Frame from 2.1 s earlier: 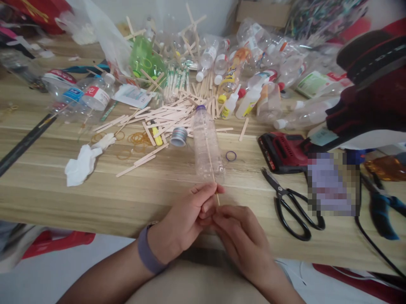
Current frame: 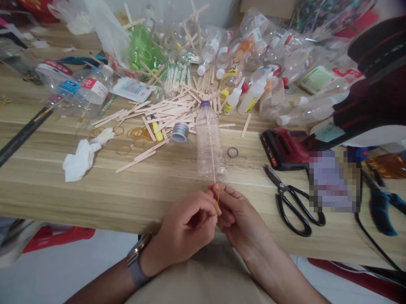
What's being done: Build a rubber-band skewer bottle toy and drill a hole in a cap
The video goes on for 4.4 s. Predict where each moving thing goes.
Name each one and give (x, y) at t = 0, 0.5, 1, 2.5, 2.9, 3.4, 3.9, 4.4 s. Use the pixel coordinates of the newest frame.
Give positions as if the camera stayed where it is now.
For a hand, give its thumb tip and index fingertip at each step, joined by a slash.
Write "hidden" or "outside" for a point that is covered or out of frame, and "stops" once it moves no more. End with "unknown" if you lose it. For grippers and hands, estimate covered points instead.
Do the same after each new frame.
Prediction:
yellow rubber band: (218, 201) (206, 200) (209, 210) (213, 196) (216, 194) (212, 195) (218, 205) (218, 200)
left hand: (213, 215)/(212, 224) (201, 204)/(199, 211) (206, 220)/(205, 225) (219, 195)/(211, 205) (224, 197)/(214, 203) (220, 193)/(212, 203) (220, 196)/(210, 205) (223, 198)/(216, 201)
right hand: (212, 185)/(216, 195) (209, 202)/(209, 194) (209, 203)/(210, 200) (209, 200)/(217, 207) (210, 201)/(210, 205) (234, 219)/(229, 231) (224, 209)/(241, 245) (210, 206)/(210, 224)

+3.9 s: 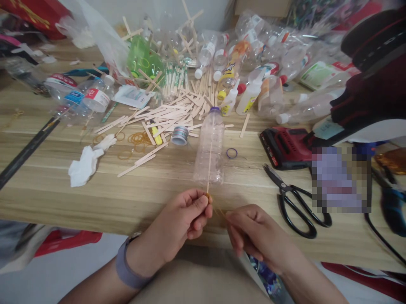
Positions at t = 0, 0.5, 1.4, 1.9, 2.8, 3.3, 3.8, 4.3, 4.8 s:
clear bottle toy with purple cap, skewer and stick propeller: (211, 149) (207, 149) (208, 148) (207, 149) (202, 146) (207, 151) (205, 136) (208, 157) (197, 152)
yellow rubber band: (216, 207) (215, 202) (210, 199) (207, 201) (205, 201) (207, 203) (210, 206) (210, 203) (206, 199)
left hand: (217, 198)/(208, 207) (220, 199)/(215, 203) (200, 203)/(205, 206) (200, 206)/(204, 215) (194, 204)/(201, 207) (205, 207)/(203, 219) (205, 228)/(217, 221) (193, 215)/(193, 213) (187, 204)/(195, 206)
right hand: (222, 211)/(240, 248) (205, 208)/(208, 226) (202, 203)/(204, 218) (203, 207)/(202, 222) (205, 207)/(202, 219) (196, 211)/(195, 228) (204, 214)/(205, 234) (206, 212)/(203, 221) (205, 206)/(200, 216)

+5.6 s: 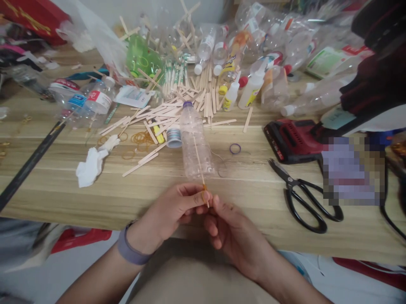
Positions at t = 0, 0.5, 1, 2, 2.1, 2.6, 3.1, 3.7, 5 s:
clear bottle toy with purple cap, skewer and stick propeller: (195, 142) (195, 142) (206, 142) (212, 119) (198, 136) (188, 143) (195, 141) (195, 139) (211, 140)
yellow rubber band: (205, 187) (204, 185) (201, 191) (205, 188) (204, 194) (200, 187) (202, 190) (202, 185) (214, 188)
yellow rubber band: (209, 198) (212, 204) (211, 206) (205, 194) (204, 196) (201, 192) hidden hidden (214, 192)
left hand: (215, 194)/(205, 207) (216, 191)/(208, 202) (206, 194)/(200, 213) (202, 195)/(207, 201) (202, 202)/(204, 196) (187, 193)/(193, 193) (210, 196)/(201, 206) (215, 190)/(205, 203) (211, 203)/(211, 202)
right hand: (210, 196)/(202, 213) (214, 203)/(220, 211) (213, 202)/(231, 230) (198, 200)/(204, 217) (199, 199)/(207, 214) (198, 200)/(210, 213) (201, 206)/(207, 221) (209, 206)/(216, 212) (208, 199)/(211, 218)

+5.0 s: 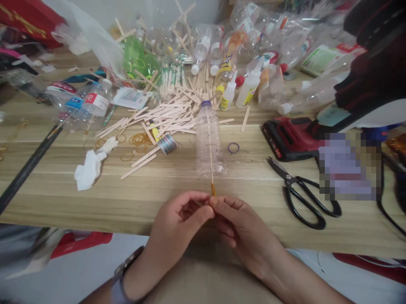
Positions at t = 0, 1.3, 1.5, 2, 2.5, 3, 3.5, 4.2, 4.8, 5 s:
clear bottle toy with purple cap, skewer and stick propeller: (209, 140) (204, 142) (207, 139) (200, 142) (201, 139) (200, 137) (198, 142) (195, 143) (194, 146) (193, 147)
yellow rubber band: (213, 187) (213, 186) (214, 187) (204, 192) (205, 187) (204, 185) (202, 190) (200, 190) (198, 194) (196, 198)
yellow rubber band: (214, 192) (215, 191) (214, 192) (205, 198) hidden hidden hidden hidden hidden hidden
left hand: (211, 203)/(211, 202) (197, 185)/(194, 194) (194, 190)/(198, 197) (196, 195)/(188, 209) (212, 194)/(205, 203) (213, 194)/(209, 203) (209, 197)/(208, 208) (205, 192)/(206, 212) (203, 196)/(202, 212) (200, 200)/(200, 217)
right hand: (207, 198)/(212, 217) (215, 201)/(209, 206) (215, 201)/(209, 207) (204, 204)/(198, 214) (203, 198)/(197, 210) (205, 199)/(212, 209) (204, 187)/(214, 201) (199, 185)/(207, 208) (201, 189)/(204, 202) (222, 177)/(220, 182)

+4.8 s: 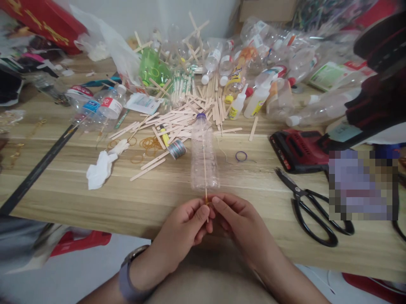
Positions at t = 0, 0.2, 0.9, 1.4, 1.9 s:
clear bottle toy with purple cap, skewer and stick propeller: (204, 153) (203, 154) (211, 154) (178, 152) (165, 149)
yellow rubber band: (207, 201) (205, 204) (205, 211) (169, 207) (155, 202)
left hand: (213, 203)/(210, 219) (209, 207)/(208, 225) (179, 182)/(181, 195) (171, 118)/(194, 135) (151, 110)/(189, 126)
right hand: (211, 196)/(212, 209) (232, 186)/(228, 190) (215, 181)/(199, 176) (217, 131)/(216, 130) (214, 131)/(215, 139)

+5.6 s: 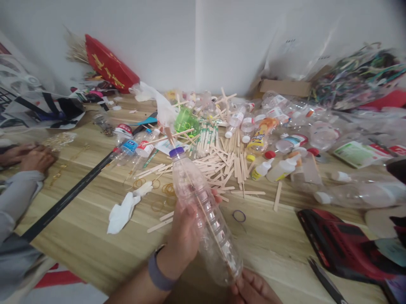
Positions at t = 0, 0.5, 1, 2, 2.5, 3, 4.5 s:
clear bottle toy with purple cap, skewer and stick propeller: (206, 216) (208, 215) (204, 215) (197, 203) (197, 205) (200, 210) (202, 212)
yellow rubber band: hidden hidden (242, 284) (237, 265) (237, 271) (236, 272) (235, 277)
left hand: (197, 202)/(206, 191) (197, 200)/(208, 189) (196, 201)/(204, 190) (186, 182)/(199, 184) (188, 185)/(198, 185) (190, 187)/(200, 186) (193, 189)/(201, 185)

